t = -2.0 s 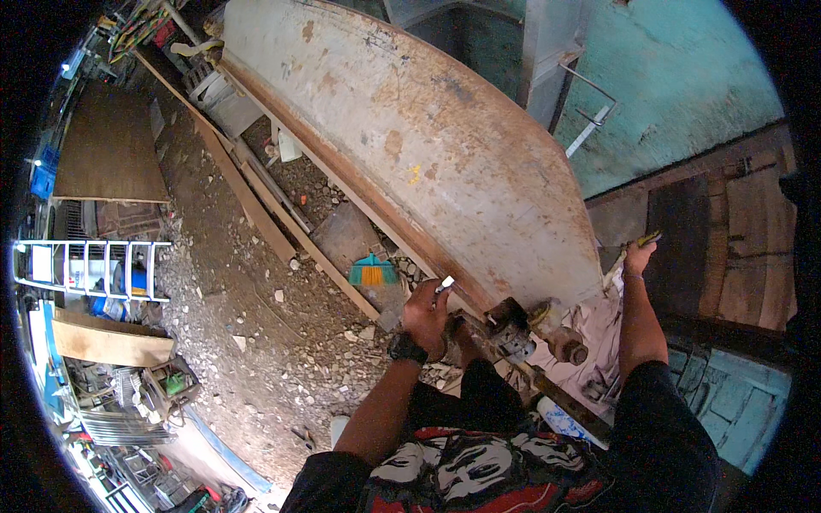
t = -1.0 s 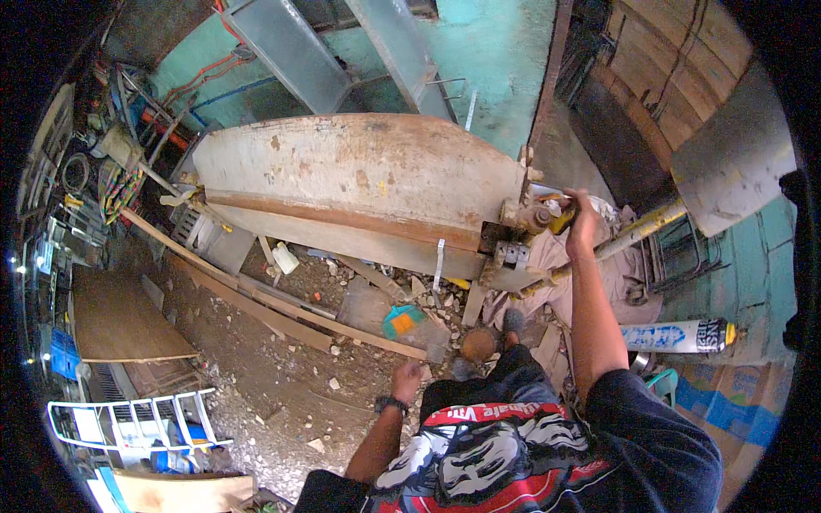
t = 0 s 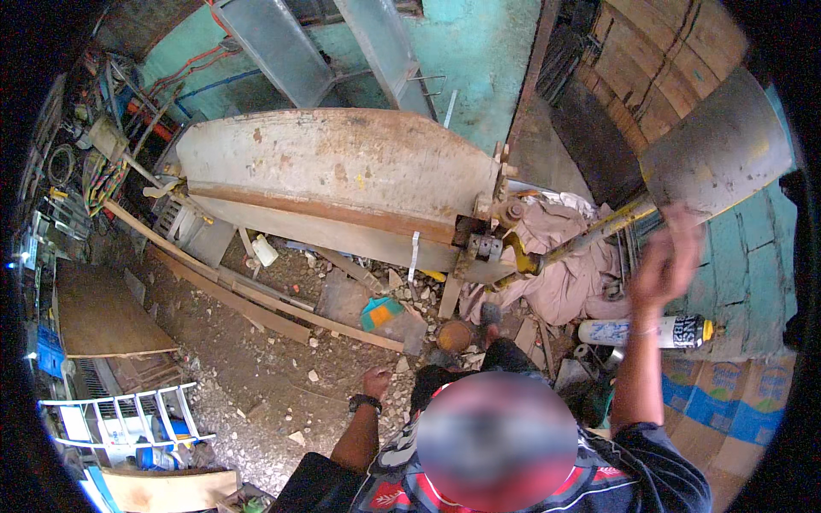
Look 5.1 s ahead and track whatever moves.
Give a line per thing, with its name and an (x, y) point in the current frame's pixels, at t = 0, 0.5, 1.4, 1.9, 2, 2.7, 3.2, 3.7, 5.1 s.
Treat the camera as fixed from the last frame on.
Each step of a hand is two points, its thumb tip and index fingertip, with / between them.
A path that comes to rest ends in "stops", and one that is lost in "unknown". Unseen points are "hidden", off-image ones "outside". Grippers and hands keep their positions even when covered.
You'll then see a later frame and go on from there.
gray cylindrical counterweight on a yellow arm: (713, 147) (694, 140) (609, 100) (589, 117) (582, 119) (577, 130) (577, 135) (580, 134) (640, 89)
hinged steel bending leaf: (321, 233) (321, 233) (321, 254) (314, 279) (307, 286) (308, 283) (307, 286) (308, 295) (316, 249)
left hand: (389, 372)/(388, 374) (416, 377)/(411, 378) (479, 365)/(479, 362) (480, 384)/(478, 382) (477, 391)/(474, 390) (486, 381)/(481, 386) (484, 381)/(481, 387) (468, 377)/(470, 385) (413, 383)/(411, 380)
right hand: (661, 228)/(671, 207) (719, 118)/(737, 105) (603, 61)/(614, 48) (583, 81)/(593, 70) (576, 84)/(585, 73) (571, 97)/(581, 86) (570, 101)/(580, 91) (576, 107)/(580, 95) (659, 39)/(669, 33)

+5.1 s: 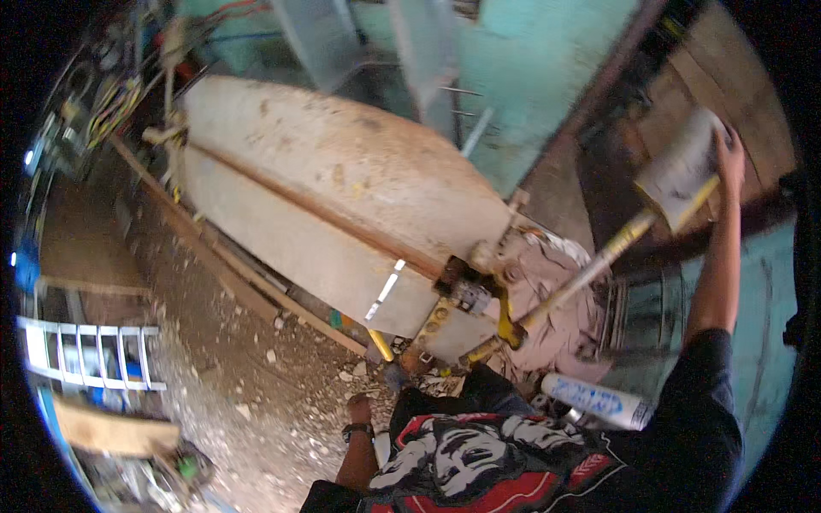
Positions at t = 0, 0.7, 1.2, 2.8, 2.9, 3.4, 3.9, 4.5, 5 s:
narrow silver metal strip: (389, 285) (389, 285) (389, 285) (401, 281) (407, 280) (437, 297) (434, 316) (440, 299) (440, 303)
yellow clamp lever of the bending brake: (505, 315) (505, 315) (505, 315) (536, 223) (541, 225) (538, 219) stops
gray cylindrical counterweight on a yellow arm: (682, 172) (742, 297) (745, 328) hidden hidden hidden hidden hidden hidden
left hand: (366, 394)/(365, 390) (333, 358)/(332, 354) (366, 295)/(368, 282) (407, 274)/(402, 268) (410, 278)/(405, 269) (439, 303)/(436, 293) (436, 308)/(438, 310) (435, 301)/(436, 301) (432, 315)/(429, 320)

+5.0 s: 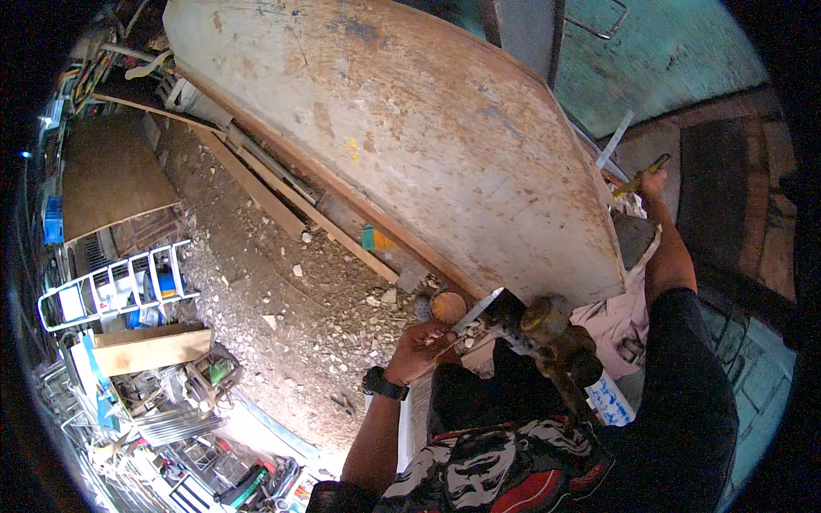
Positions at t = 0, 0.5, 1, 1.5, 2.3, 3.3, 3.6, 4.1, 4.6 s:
narrow silver metal strip: (472, 315) (470, 314) (471, 314) (474, 309) (452, 293) (456, 286) stops
left hand: (453, 338)/(450, 340) (448, 326)/(453, 322) (466, 319)/(467, 312) (464, 320)/(466, 312) (449, 300)/(452, 293) (451, 293)/(451, 297) stops

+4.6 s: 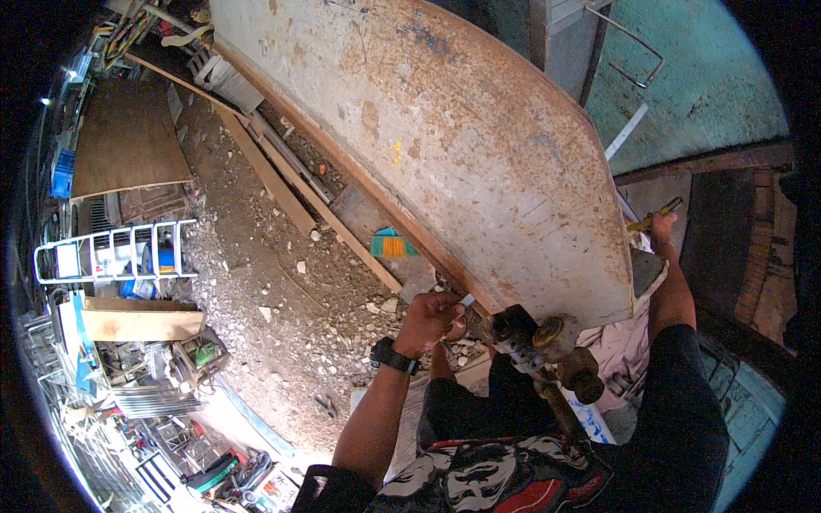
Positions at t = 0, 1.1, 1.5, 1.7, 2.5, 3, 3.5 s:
narrow silver metal strip: (466, 300) (437, 315) stops
yellow clamp lever of the bending brake: (648, 221) (645, 281) (613, 353) (623, 350) (538, 433) stops
hinged steel bending leaf: hidden (329, 169) (329, 169) (329, 169) (329, 169) (329, 169) (284, 298)
left hand: (463, 308)/(460, 312) (315, 359)/(320, 348) (290, 375)/(297, 372) (284, 383)/(291, 374) (331, 381)/(335, 381) (353, 365)/(366, 371) (378, 374)/(383, 373)
right hand: (652, 210)/(663, 212) (703, 305)/(684, 269) (646, 366)/(631, 342) (652, 362)/(635, 334) outside unknown

